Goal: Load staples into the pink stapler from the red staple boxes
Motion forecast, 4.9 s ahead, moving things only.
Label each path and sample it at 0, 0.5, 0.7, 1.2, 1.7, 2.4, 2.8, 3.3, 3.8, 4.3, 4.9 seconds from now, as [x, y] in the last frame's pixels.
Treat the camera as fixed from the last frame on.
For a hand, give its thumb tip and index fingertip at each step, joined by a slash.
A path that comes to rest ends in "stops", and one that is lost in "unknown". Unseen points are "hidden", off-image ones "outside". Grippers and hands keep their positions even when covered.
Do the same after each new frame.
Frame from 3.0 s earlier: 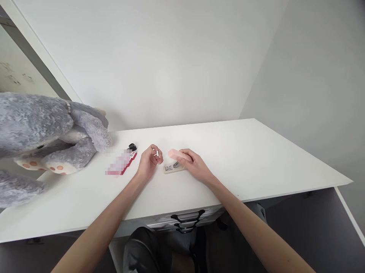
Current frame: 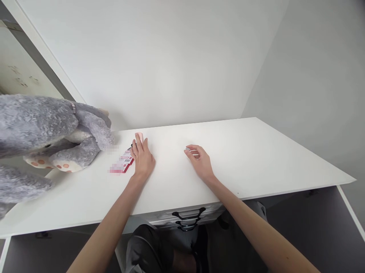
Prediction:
red and white staple box: [117, 168] [117, 168] [116, 169] [115, 169] [176, 154] [169, 141] [167, 140] [173, 138] [172, 137] [175, 137] [178, 138]
left hand: [150, 155]/[148, 139] [153, 159]/[143, 144] [140, 166]/[125, 153] [125, 172]/[108, 163] [178, 164]/[168, 148] [163, 139]/[162, 135] [160, 136]/[162, 139] [170, 141]/[169, 143] [167, 139]/[166, 144] [171, 142]/[168, 136] [174, 144]/[172, 137]
right hand: [187, 151]/[187, 149] [187, 150]/[187, 149] [187, 151]/[186, 150] [186, 153]/[185, 152] [184, 157]/[182, 153] [179, 142]/[175, 144] [181, 140]/[177, 141] [181, 140]/[181, 139] [183, 136]/[182, 135] [190, 129]/[183, 133] [186, 133]/[182, 135]

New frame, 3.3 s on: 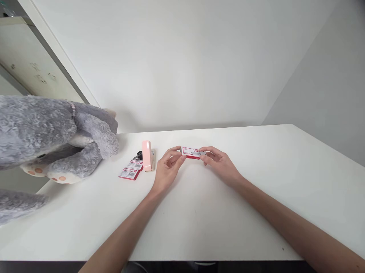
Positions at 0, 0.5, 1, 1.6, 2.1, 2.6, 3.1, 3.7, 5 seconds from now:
red and white staple box: [190, 153] [189, 152] [193, 151] [197, 154] [198, 155] [198, 162] [197, 164] [140, 193] [125, 191]
left hand: [186, 157]/[184, 158] [183, 154]/[180, 158] [188, 158]/[183, 147] [191, 161]/[188, 149] [192, 163]/[190, 152] [195, 168]/[194, 156] [195, 171]/[191, 162] [134, 200]/[134, 184] [156, 206]/[140, 212]
right hand: [200, 155]/[199, 153] [204, 150]/[200, 147] [214, 142]/[202, 144] [209, 148]/[201, 147] [207, 149]/[201, 149] [204, 157]/[194, 157] [210, 146]/[203, 153] [204, 155]/[199, 158] [199, 160]/[198, 166]

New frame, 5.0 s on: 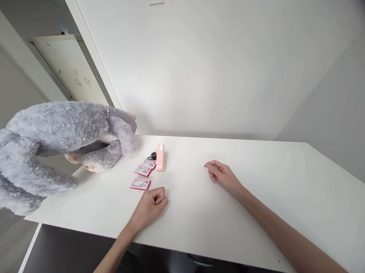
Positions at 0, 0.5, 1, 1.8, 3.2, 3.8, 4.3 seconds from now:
pink stapler: [160, 157] [160, 157] [160, 157] [160, 157] [166, 149] [176, 154] [177, 157]
left hand: [166, 199]/[153, 202] [165, 198]/[155, 201] [165, 200]/[158, 203] [166, 200]/[160, 204] [168, 155]/[165, 146] [178, 156]/[176, 149] [181, 160]/[175, 152]

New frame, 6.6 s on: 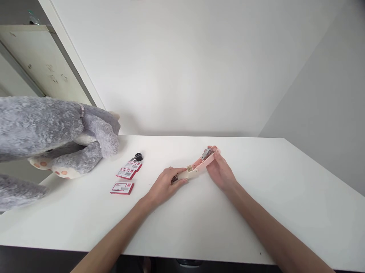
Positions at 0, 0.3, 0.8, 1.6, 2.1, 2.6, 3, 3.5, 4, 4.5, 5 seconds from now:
pink stapler: [194, 169] [195, 170] [200, 175] [191, 177] [193, 176] [197, 178] [199, 178] [194, 169] [191, 167] stops
left hand: [187, 179]/[189, 172] [188, 181]/[190, 172] [192, 189]/[195, 180] [184, 176]/[185, 178] [185, 176]/[184, 180] [189, 185]/[188, 187] [192, 191]/[188, 180] [183, 178]/[180, 171] [178, 172]/[177, 166] [167, 163]/[167, 157] [145, 175]/[136, 163]
right hand: [215, 149]/[206, 150] [214, 151]/[205, 151] [201, 160]/[197, 161] [186, 176]/[187, 177] [189, 173]/[187, 172] [195, 167]/[190, 167] [205, 156]/[198, 154] [212, 151]/[210, 150] [209, 158]/[208, 154] [210, 160]/[204, 158] [191, 185]/[188, 190]

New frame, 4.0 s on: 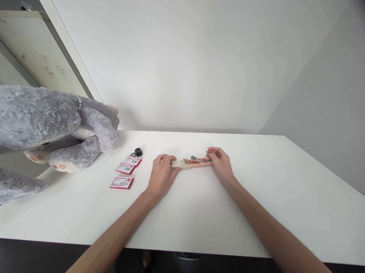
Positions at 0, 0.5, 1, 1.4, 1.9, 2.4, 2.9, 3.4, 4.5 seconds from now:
red and white staple box: [121, 183] [121, 183] [117, 186] [113, 190] [136, 195] [169, 190] [176, 186] [176, 188] [170, 184]
left hand: [178, 167]/[177, 161] [167, 159]/[167, 152] [144, 170]/[135, 158] [126, 191]/[111, 179] [147, 203]/[135, 189] [177, 200]/[169, 177] [170, 190]/[166, 173] [171, 195]/[167, 178] [167, 191]/[158, 181]
right hand: [210, 154]/[208, 150] [210, 156]/[205, 154] [191, 180]/[188, 185] [192, 182]/[188, 186] [190, 184]/[186, 189] [179, 188]/[173, 186] [180, 185]/[174, 188] [181, 182]/[171, 183] [181, 180]/[174, 181]

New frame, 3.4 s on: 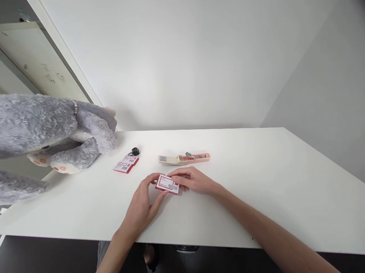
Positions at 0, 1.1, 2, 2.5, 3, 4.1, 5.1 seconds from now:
red and white staple box: [167, 184] [161, 181] [159, 181] [158, 178] [161, 180] [147, 176] [160, 183]
left hand: [164, 192]/[159, 176] [160, 188]/[151, 179] [154, 185]/[150, 180] [154, 185]/[151, 179] [157, 187]/[156, 180] [148, 184]/[137, 169] [158, 191]/[158, 172]
right hand: [172, 179]/[164, 181] [173, 176]/[167, 178] [170, 193]/[165, 180] [172, 184]/[165, 175] [173, 181]/[171, 181] [177, 183]/[175, 186] [172, 181]/[174, 186]

